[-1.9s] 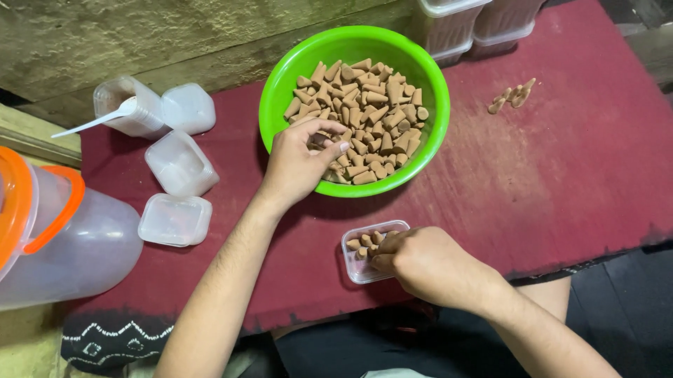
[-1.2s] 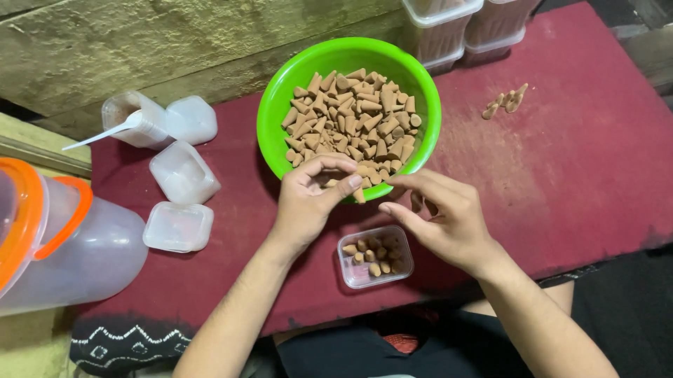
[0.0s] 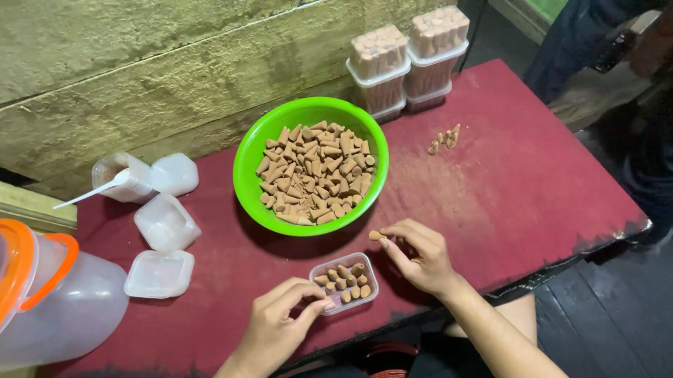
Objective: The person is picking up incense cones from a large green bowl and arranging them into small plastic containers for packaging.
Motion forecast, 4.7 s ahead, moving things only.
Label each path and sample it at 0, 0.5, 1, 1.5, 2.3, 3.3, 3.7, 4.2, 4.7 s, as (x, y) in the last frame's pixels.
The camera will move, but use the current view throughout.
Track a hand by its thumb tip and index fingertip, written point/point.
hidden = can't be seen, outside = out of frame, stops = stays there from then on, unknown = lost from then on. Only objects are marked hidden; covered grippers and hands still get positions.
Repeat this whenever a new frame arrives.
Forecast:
brown incense cone: (375, 235) (375, 235) (377, 233) (375, 232) (326, 293) hidden hidden hidden hidden
left hand: (326, 302)/(324, 300) (334, 305)/(333, 300) (333, 306)/(334, 299) (326, 311)/(316, 294) (317, 310)/(305, 275) (326, 315)/(306, 273) (302, 244)/(298, 230) (340, 171)/(341, 144) (330, 177)/(333, 163)
right hand: (380, 241)/(380, 235) (381, 242)/(379, 233) (381, 239)/(379, 230) (384, 234)/(383, 230) (340, 293)/(330, 292) (364, 253)/(357, 248) (389, 162)/(388, 152) (386, 173)/(382, 156) (387, 177)/(379, 163)

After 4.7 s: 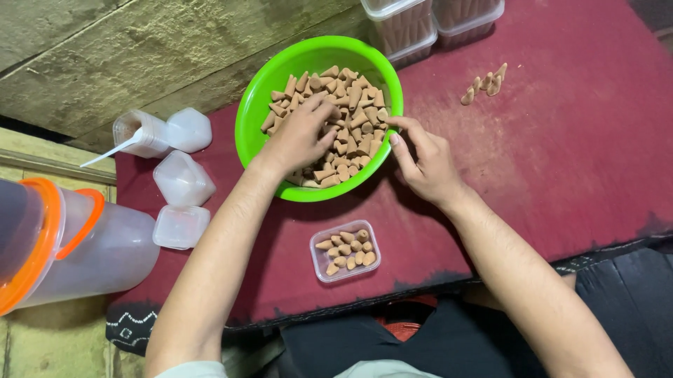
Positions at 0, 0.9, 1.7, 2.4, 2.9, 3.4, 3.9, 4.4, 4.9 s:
brown incense cone: hidden (321, 140) (370, 149) (397, 165) (363, 246) (358, 251) (350, 248) (353, 251) (356, 250)
brown incense cone: hidden hidden (337, 156) (297, 146) (295, 148) (292, 150) (288, 150) stops
left hand: (335, 136)/(338, 119) (326, 142)/(318, 134) (363, 161)/(352, 148) (304, 148)/(302, 135) (299, 148)/(297, 135) (295, 146)/(291, 135) stops
right hand: (395, 138)/(386, 121) (381, 148)/(378, 129) (380, 154)/(375, 145) (389, 172)/(388, 157) (338, 249)/(347, 244) (343, 250)/(348, 245) (330, 244)/(347, 242) (343, 249)/(354, 245) (346, 245)/(352, 243)

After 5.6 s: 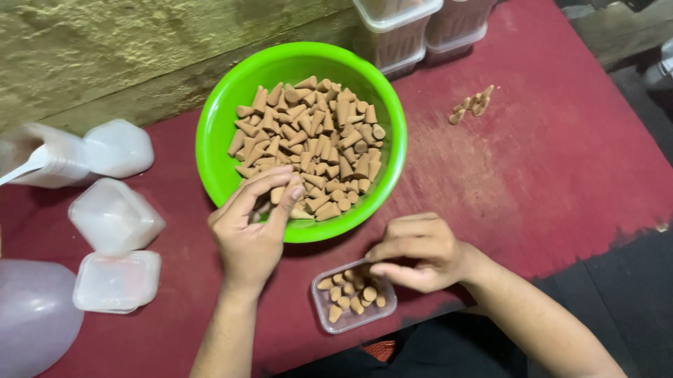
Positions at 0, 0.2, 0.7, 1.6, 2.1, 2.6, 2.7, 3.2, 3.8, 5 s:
brown incense cone: (279, 195) (303, 193) (371, 225) (347, 276) (349, 277) (359, 273) (359, 273) hidden hidden hidden
brown incense cone: hidden (277, 205) (279, 207) (282, 209) (285, 207) (327, 269) (333, 292) (363, 299) hidden hidden
brown incense cone: hidden hidden hidden hidden hidden hidden hidden hidden (302, 205) (327, 294)
left hand: (301, 184)/(292, 178) (301, 196)/(296, 184) (371, 231)/(373, 218) (307, 207)/(291, 198) (300, 205)/(292, 198) (340, 273)/(322, 274) (341, 300)/(330, 295) (368, 310)/(365, 302) (312, 206)/(316, 194) (334, 305)/(335, 289)
right hand: (370, 267)/(365, 264) (370, 246)/(366, 235) (365, 242)/(368, 228) (356, 282)/(356, 279) (361, 290)/(353, 285) (367, 284)/(365, 276) (368, 282)/(368, 273) (378, 285)/(375, 278) (380, 287)/(371, 277) (382, 316)/(363, 303)

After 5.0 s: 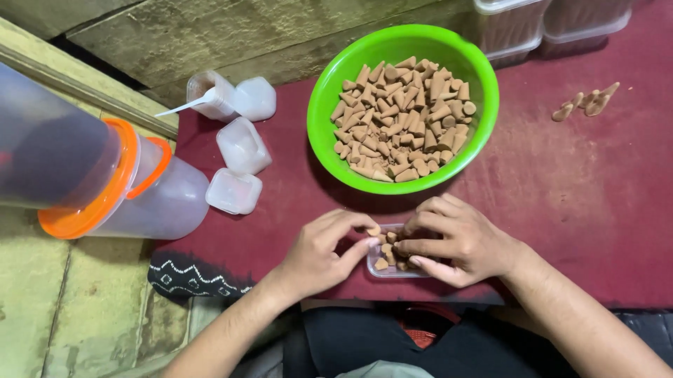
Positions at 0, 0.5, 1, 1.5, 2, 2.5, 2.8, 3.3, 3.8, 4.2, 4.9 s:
brown incense cone: (373, 230) (383, 239) (386, 240) hidden hidden hidden hidden hidden hidden hidden hidden
brown incense cone: hidden hidden hidden hidden hidden hidden hidden (409, 105) (418, 214) (417, 220) (400, 253)
brown incense cone: hidden hidden hidden hidden hidden hidden hidden hidden (405, 217) (401, 223) (385, 237)
left hand: (377, 242)/(380, 227) (383, 247)/(380, 247) (386, 244)/(383, 244) (393, 200)/(391, 196) (411, 116)/(418, 84) (403, 104)/(403, 103) (405, 106)/(415, 83) (409, 117)/(420, 93) (412, 227)/(424, 202) (408, 232)/(416, 206) (384, 252)/(388, 246)
right hand: (414, 259)/(402, 249) (408, 262)/(403, 256) (410, 260)/(405, 253) (416, 243)/(411, 238) (439, 186)/(436, 186) (437, 186)/(436, 189) (436, 191)/(435, 191) (436, 191)/(434, 192) (421, 211)/(425, 193) (418, 217)/(424, 208) (402, 263)/(399, 261)

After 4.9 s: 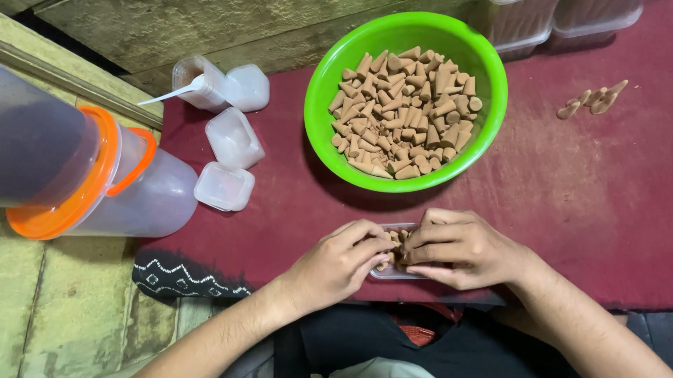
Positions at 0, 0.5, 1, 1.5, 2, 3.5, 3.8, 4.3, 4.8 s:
left hand: (387, 254)/(391, 247) (392, 249)/(395, 245) (389, 257)/(385, 250) (386, 263)/(387, 247) (332, 157)/(335, 153) (311, 123)/(318, 108) stops
right hand: (407, 267)/(404, 264) (410, 266)/(407, 266) (409, 265)/(400, 257) (413, 266)/(396, 256) (457, 176)/(449, 168) (389, 140)/(383, 106) (392, 134)/(383, 120) (384, 132)/(373, 119) (402, 147)/(386, 128)

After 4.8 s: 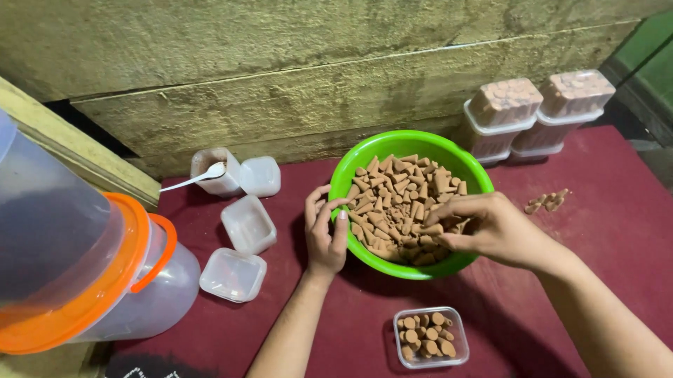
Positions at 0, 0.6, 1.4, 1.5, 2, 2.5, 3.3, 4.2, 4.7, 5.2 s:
brown incense cone: (432, 229) (495, 291) (516, 302) (516, 302) (516, 302) (502, 294) (462, 316) (417, 348) (429, 345) (429, 345)
right hand: (436, 239)/(422, 223) (471, 299)/(456, 285) (472, 330)/(462, 323) (473, 324)/(466, 318) (498, 279)/(491, 272) (490, 310)/(489, 299) (462, 331)/(475, 326) (424, 364)/(418, 351) (482, 341)/(490, 336) (524, 339)/(529, 330)

